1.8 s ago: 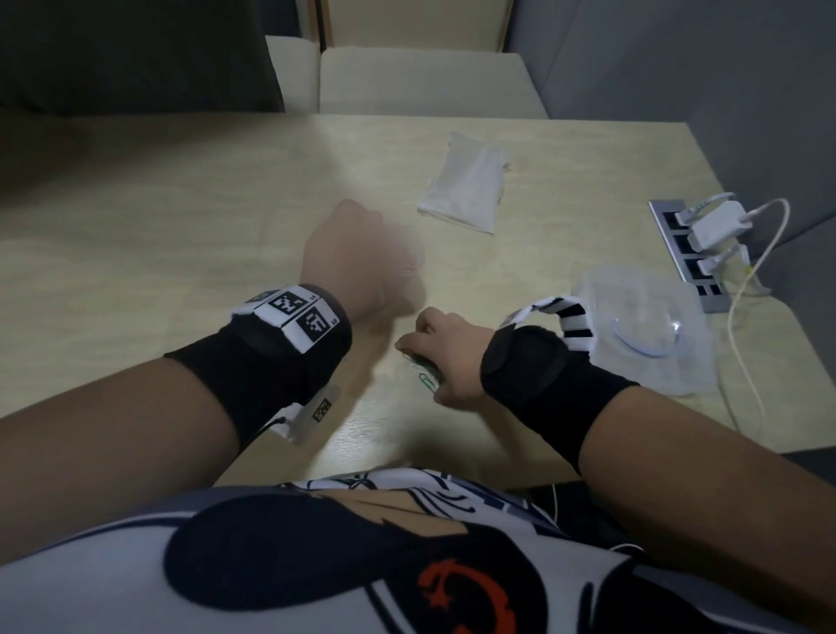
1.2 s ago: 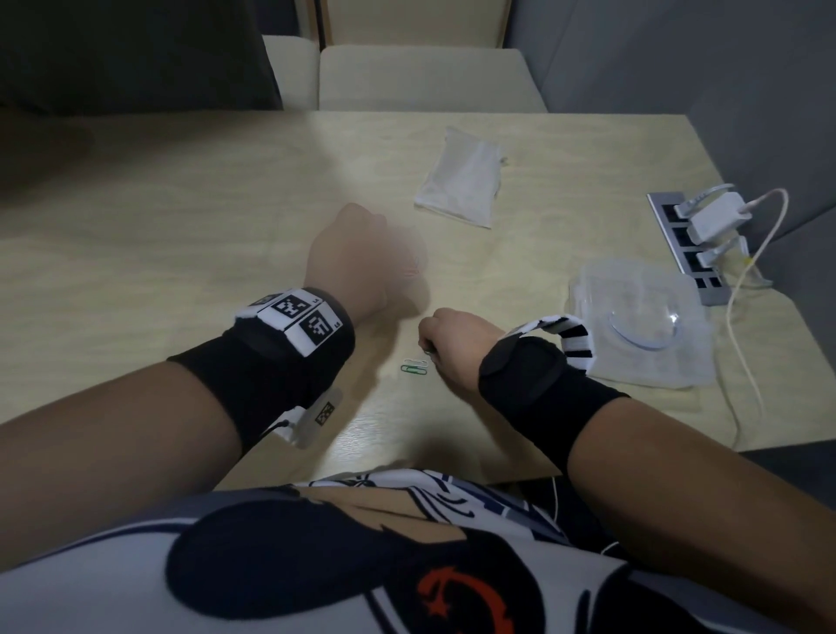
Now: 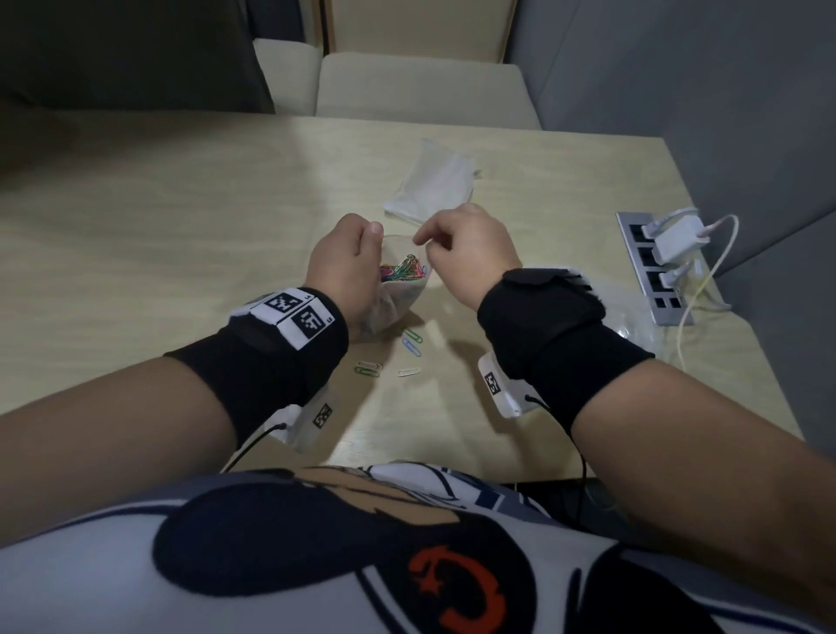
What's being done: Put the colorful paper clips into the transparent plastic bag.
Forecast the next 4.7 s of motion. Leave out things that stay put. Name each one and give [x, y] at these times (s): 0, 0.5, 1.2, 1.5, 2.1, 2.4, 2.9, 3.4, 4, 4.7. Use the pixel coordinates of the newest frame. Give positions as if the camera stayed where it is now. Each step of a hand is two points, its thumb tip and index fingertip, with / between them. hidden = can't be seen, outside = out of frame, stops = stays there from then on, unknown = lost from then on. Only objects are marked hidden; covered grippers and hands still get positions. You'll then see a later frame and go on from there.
clear zip bag of paper clips: [397, 281] [380, 259] [358, 283] [352, 293] [363, 295] [359, 296] [356, 292] [359, 293] [353, 290] [351, 287]
green paper clip: [366, 371] [366, 371] [366, 371] [366, 371] [366, 371] [366, 371] [366, 371] [366, 371] [359, 371] [394, 302]
blue paper clip: [411, 348] [411, 348] hidden hidden hidden [368, 265] [355, 271] [357, 274] [350, 271] hidden
yellow paper clip: [402, 341] [402, 341] [402, 341] [402, 341] [402, 341] [402, 341] [402, 341] [405, 362] hidden hidden
left hand: [373, 222]/[374, 246] [355, 196]/[355, 219] [328, 222]/[327, 244] [322, 234]/[320, 257] [342, 238]/[339, 261] [341, 238]/[339, 261] [328, 233]/[328, 255] [334, 236]/[333, 258] [324, 231]/[322, 254] [327, 222]/[327, 243]
right hand: [440, 239]/[415, 237] [496, 278]/[494, 287] [394, 358]/[392, 338] [416, 363]/[399, 355] [406, 316]/[404, 309] [375, 267]/[370, 259] [422, 366]/[420, 337] [428, 356]/[427, 359] [369, 362]/[369, 352] [402, 305]/[408, 312]

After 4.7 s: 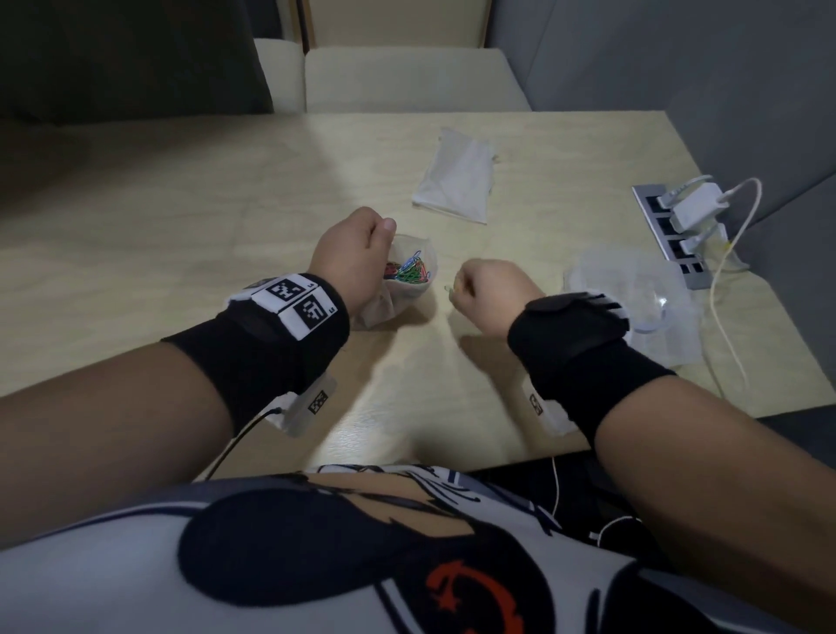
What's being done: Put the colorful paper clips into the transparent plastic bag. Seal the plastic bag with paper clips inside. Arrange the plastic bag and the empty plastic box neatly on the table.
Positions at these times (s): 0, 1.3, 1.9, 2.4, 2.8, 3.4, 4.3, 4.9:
clear zip bag of paper clips: [402, 278] [476, 297] [479, 268] [464, 281] [444, 261] [358, 259] stops
empty whitish plastic bag: [457, 177] [457, 177] [457, 177] [457, 177] [457, 177] [457, 177] [451, 221] [545, 256]
clear plastic box with lid: [636, 301] hidden hidden hidden hidden hidden [609, 298] [611, 279]
left hand: [385, 215]/[383, 236] [516, 274]/[491, 252] [485, 236]/[478, 235] [486, 248]/[482, 247] [439, 196]/[437, 205] [444, 216]/[437, 200] [475, 262]/[461, 267] [557, 300]/[556, 288]
right hand: [455, 291]/[460, 298] [544, 246]/[554, 266] [548, 206]/[549, 214] [495, 236]/[511, 239] [531, 226]/[535, 234] [540, 229]/[535, 224] [552, 342]/[580, 300] [597, 281]/[627, 255]

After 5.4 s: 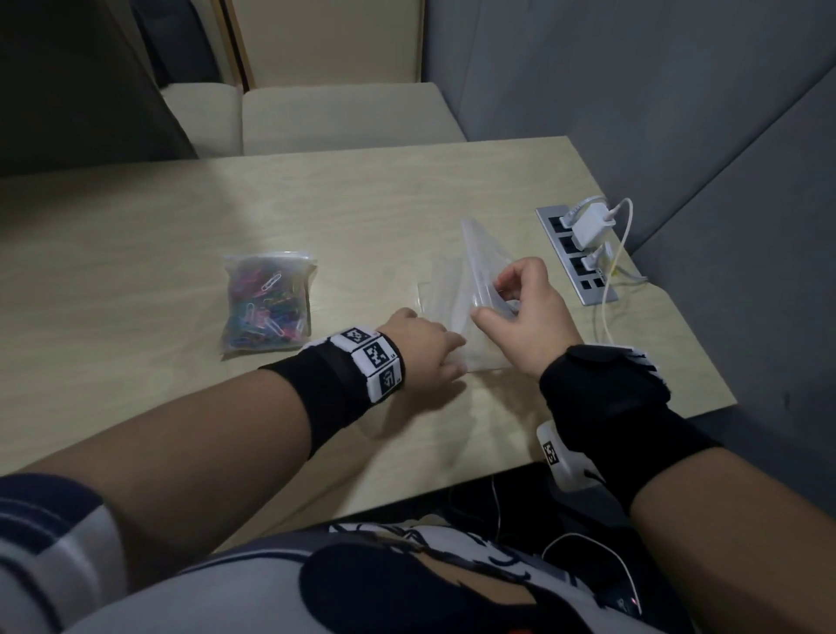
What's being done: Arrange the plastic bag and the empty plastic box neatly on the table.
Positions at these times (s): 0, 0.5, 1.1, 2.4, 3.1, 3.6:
left hand: [461, 362]/[454, 343] [449, 347]/[437, 330] [442, 324]/[440, 329] [433, 305]/[403, 286] [416, 318]/[412, 325] [420, 305]/[389, 307]
right hand: [478, 308]/[502, 281] [485, 302]/[509, 278] [475, 302]/[501, 276] [443, 343]/[440, 330] [486, 333]/[506, 321] [482, 308]/[507, 284]

